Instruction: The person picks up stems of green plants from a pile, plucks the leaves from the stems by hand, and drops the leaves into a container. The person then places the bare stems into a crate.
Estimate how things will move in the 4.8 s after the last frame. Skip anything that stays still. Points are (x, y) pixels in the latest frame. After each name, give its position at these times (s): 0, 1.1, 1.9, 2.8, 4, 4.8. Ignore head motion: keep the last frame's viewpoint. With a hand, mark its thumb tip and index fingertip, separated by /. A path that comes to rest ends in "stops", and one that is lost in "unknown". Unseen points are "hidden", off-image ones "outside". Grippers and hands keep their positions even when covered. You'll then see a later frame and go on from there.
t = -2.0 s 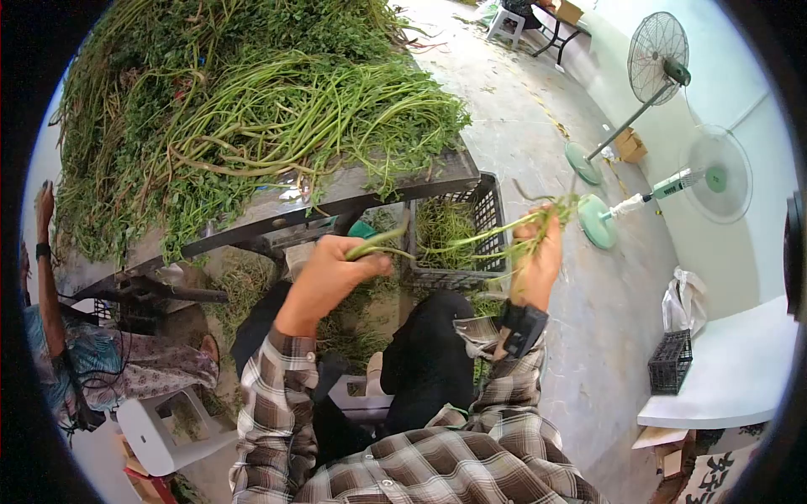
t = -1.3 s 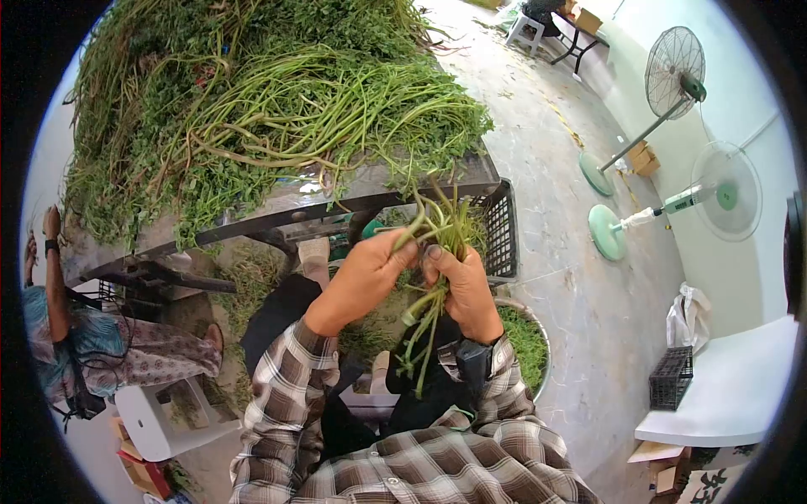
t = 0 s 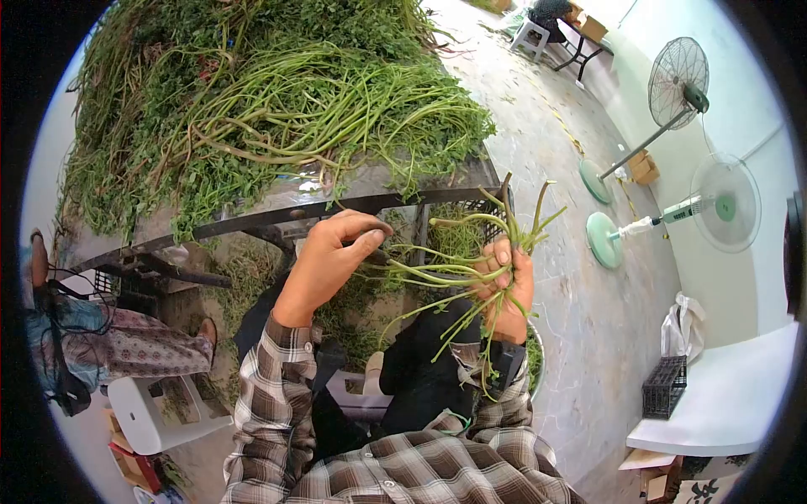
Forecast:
bunch of bare green stems: (485, 271) (504, 270) (516, 273) hidden hidden hidden
left hand: (381, 236)/(385, 231) (345, 207)/(358, 218) (397, 230)/(406, 236) (428, 259)/(430, 266) (247, 138)/(244, 118) (261, 136)/(257, 111)
right hand: (521, 243)/(507, 262) (548, 249)/(534, 266) (563, 261)/(550, 274) (484, 260)/(477, 243) (509, 217)/(505, 208) (512, 171)/(498, 169)

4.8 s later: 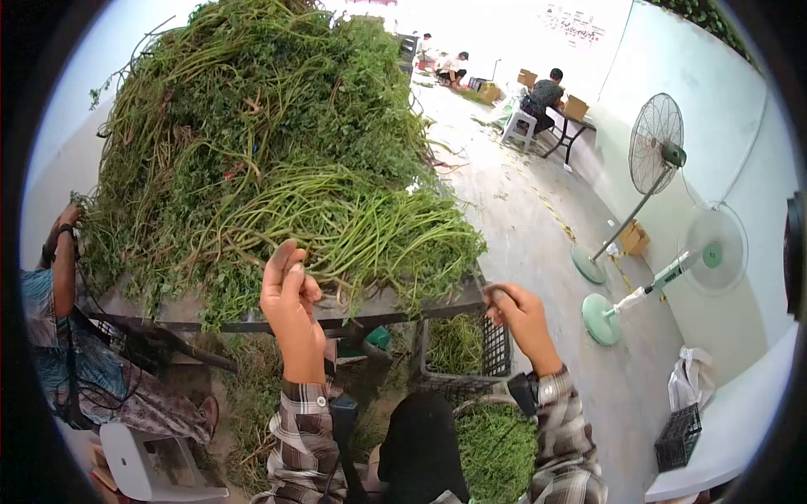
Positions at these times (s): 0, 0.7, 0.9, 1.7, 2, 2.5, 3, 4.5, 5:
leafy green sprig: hidden hidden hidden (343, 175) (386, 87) (370, 248) (345, 319) (352, 319) (402, 340)
left hand: (295, 265)/(290, 241) (244, 270)/(243, 251) (250, 270)/(249, 251) (256, 269)/(256, 251) (259, 269)/(260, 251) (283, 266)/(290, 252) (336, 284)/(345, 298) (344, 284)/(349, 300) (403, 312)/(393, 324)
right hand: (498, 292)/(487, 290) (398, 281)/(393, 278) (403, 255)/(399, 255) (361, 179)/(362, 171) (419, 56)/(413, 62) (378, 209)/(376, 214) (357, 308)/(347, 309) (374, 336)/(378, 340) (426, 380)/(432, 383)

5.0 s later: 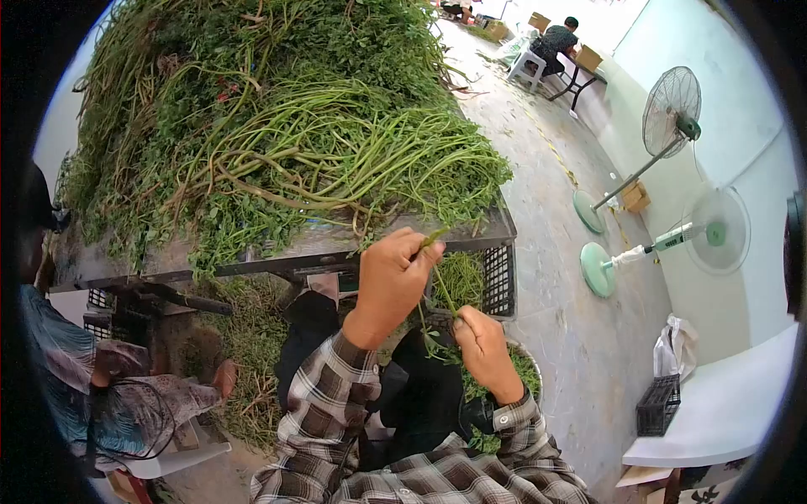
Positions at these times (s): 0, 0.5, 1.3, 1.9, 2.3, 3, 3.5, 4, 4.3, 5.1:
leafy green sprig: (435, 277) (381, 237) (390, 276) (434, 292) (420, 278) (401, 250) (395, 241) (366, 229) (411, 244) (421, 261)
left hand: (442, 245)/(427, 258) (367, 195)/(378, 211) (365, 204)/(383, 226) (445, 242)/(448, 255) (417, 226)/(424, 243) (380, 202)/(393, 215) (383, 212)/(398, 224) (340, 198)/(361, 203) (396, 211)/(409, 222) (418, 230)/(426, 247)
right hand: (459, 324)/(463, 327) (471, 347)/(471, 355) (401, 288)/(395, 283) (451, 281)/(447, 300) (444, 305)/(446, 322) (444, 289)/(421, 303) (422, 305)/(419, 302) (532, 366)/(536, 362) (480, 316)/(472, 310) (461, 279)/(441, 270)

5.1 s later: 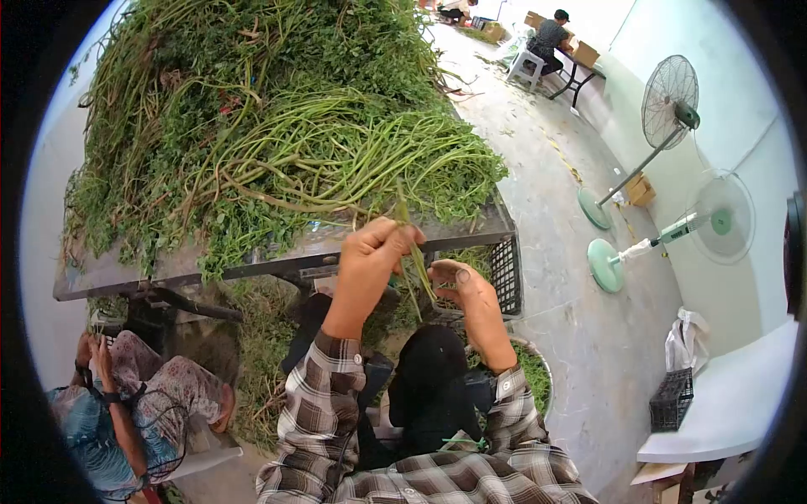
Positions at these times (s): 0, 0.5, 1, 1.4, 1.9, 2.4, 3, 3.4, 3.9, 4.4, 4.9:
leafy green sprig: (414, 255) (504, 264) hidden hidden hidden hidden hidden hidden hidden hidden hidden
long branching leafy stems: hidden hidden hidden hidden (366, 69) (438, 14) (318, 176) (314, 187) (246, 177) (295, 211) (352, 307)
left hand: (409, 225)/(418, 241) (454, 260)/(450, 240) (352, 205)/(358, 194) (337, 202)/(335, 184) (332, 199)/(325, 178) (340, 199)/(336, 180) (289, 196)/(273, 180) (252, 208)/(278, 187) (164, 260)/(173, 224) (203, 224)/(234, 202) (291, 274)/(332, 280)
right hand: (456, 272)/(437, 265) (496, 277)/(484, 282) (475, 233)/(471, 220) (391, 190)/(382, 171) (402, 75)/(405, 76) outside (312, 215)/(318, 206) (384, 197)/(372, 153) (416, 170)/(416, 151) (464, 219)/(450, 214) (464, 337)/(451, 329)

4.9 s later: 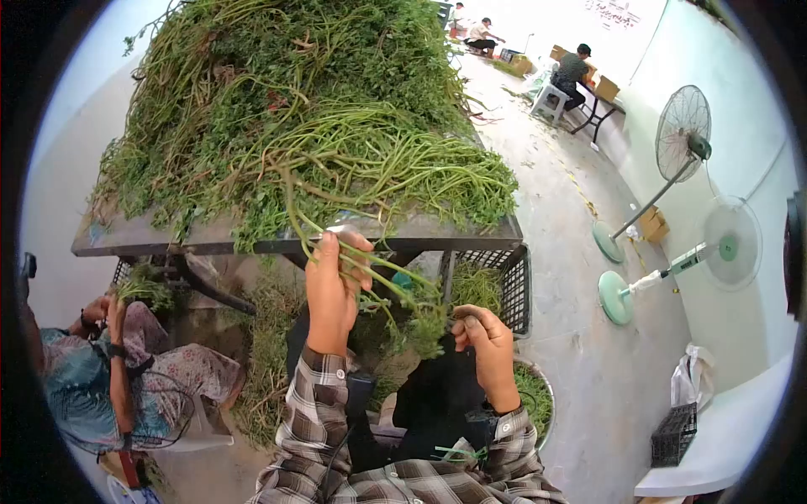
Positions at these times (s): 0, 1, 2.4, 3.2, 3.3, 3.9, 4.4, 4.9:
long branching leafy stems: (372, 271) (381, 350) (392, 331) (386, 324) (389, 325) (380, 338) (402, 346) (405, 345)
left hand: (325, 234)/(358, 245) (366, 310)/(388, 338) (416, 320)/(442, 323) (383, 311)/(386, 299) (382, 308)/(384, 294) (385, 315)/(394, 321) (402, 324)/(409, 339) (406, 320)/(411, 337)
right hand: (469, 319)/(457, 312) (425, 392)/(419, 399) (423, 366)/(425, 345) (420, 360)/(423, 353) (423, 359)/(426, 352) (431, 356)/(429, 350) (426, 361)/(414, 332) (421, 369)/(409, 342)

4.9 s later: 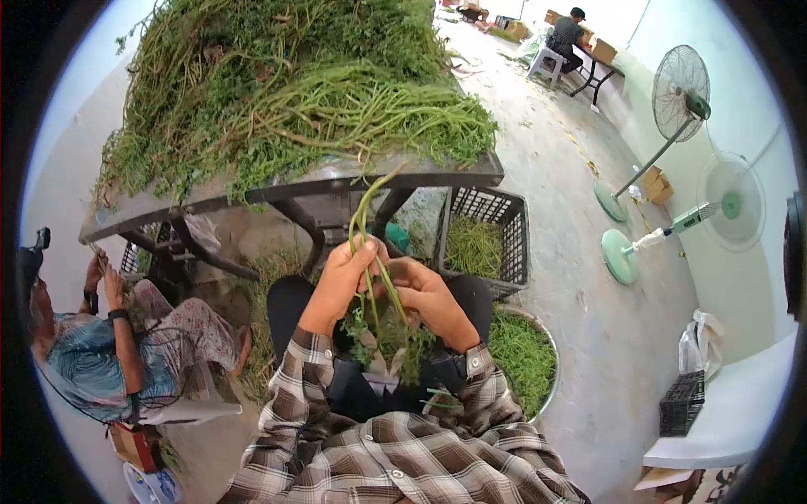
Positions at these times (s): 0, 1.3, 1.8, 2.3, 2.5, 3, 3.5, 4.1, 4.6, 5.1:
long branching leafy stems: (377, 265) (371, 263) (317, 254) (343, 253) (349, 263) (329, 271) (347, 262) (356, 274) (328, 246) (344, 257)
left hand: (374, 236)/(381, 256) (367, 236)/(380, 262) (285, 210)/(304, 225) (332, 220)/(352, 235) (344, 228)/(357, 255) (294, 215)/(308, 235) (329, 224)/(346, 246) (334, 232)/(347, 252) (312, 229)/(329, 231) (326, 235)/(345, 247)
right hand: (394, 290)/(383, 266) (394, 278)/(385, 284) (442, 277)/(430, 275) (378, 280)/(378, 279) (382, 281)/(387, 290) (442, 324)/(447, 346) (400, 292)/(390, 285) (405, 310)/(407, 323) (405, 318)/(391, 316) (365, 299)/(363, 285)

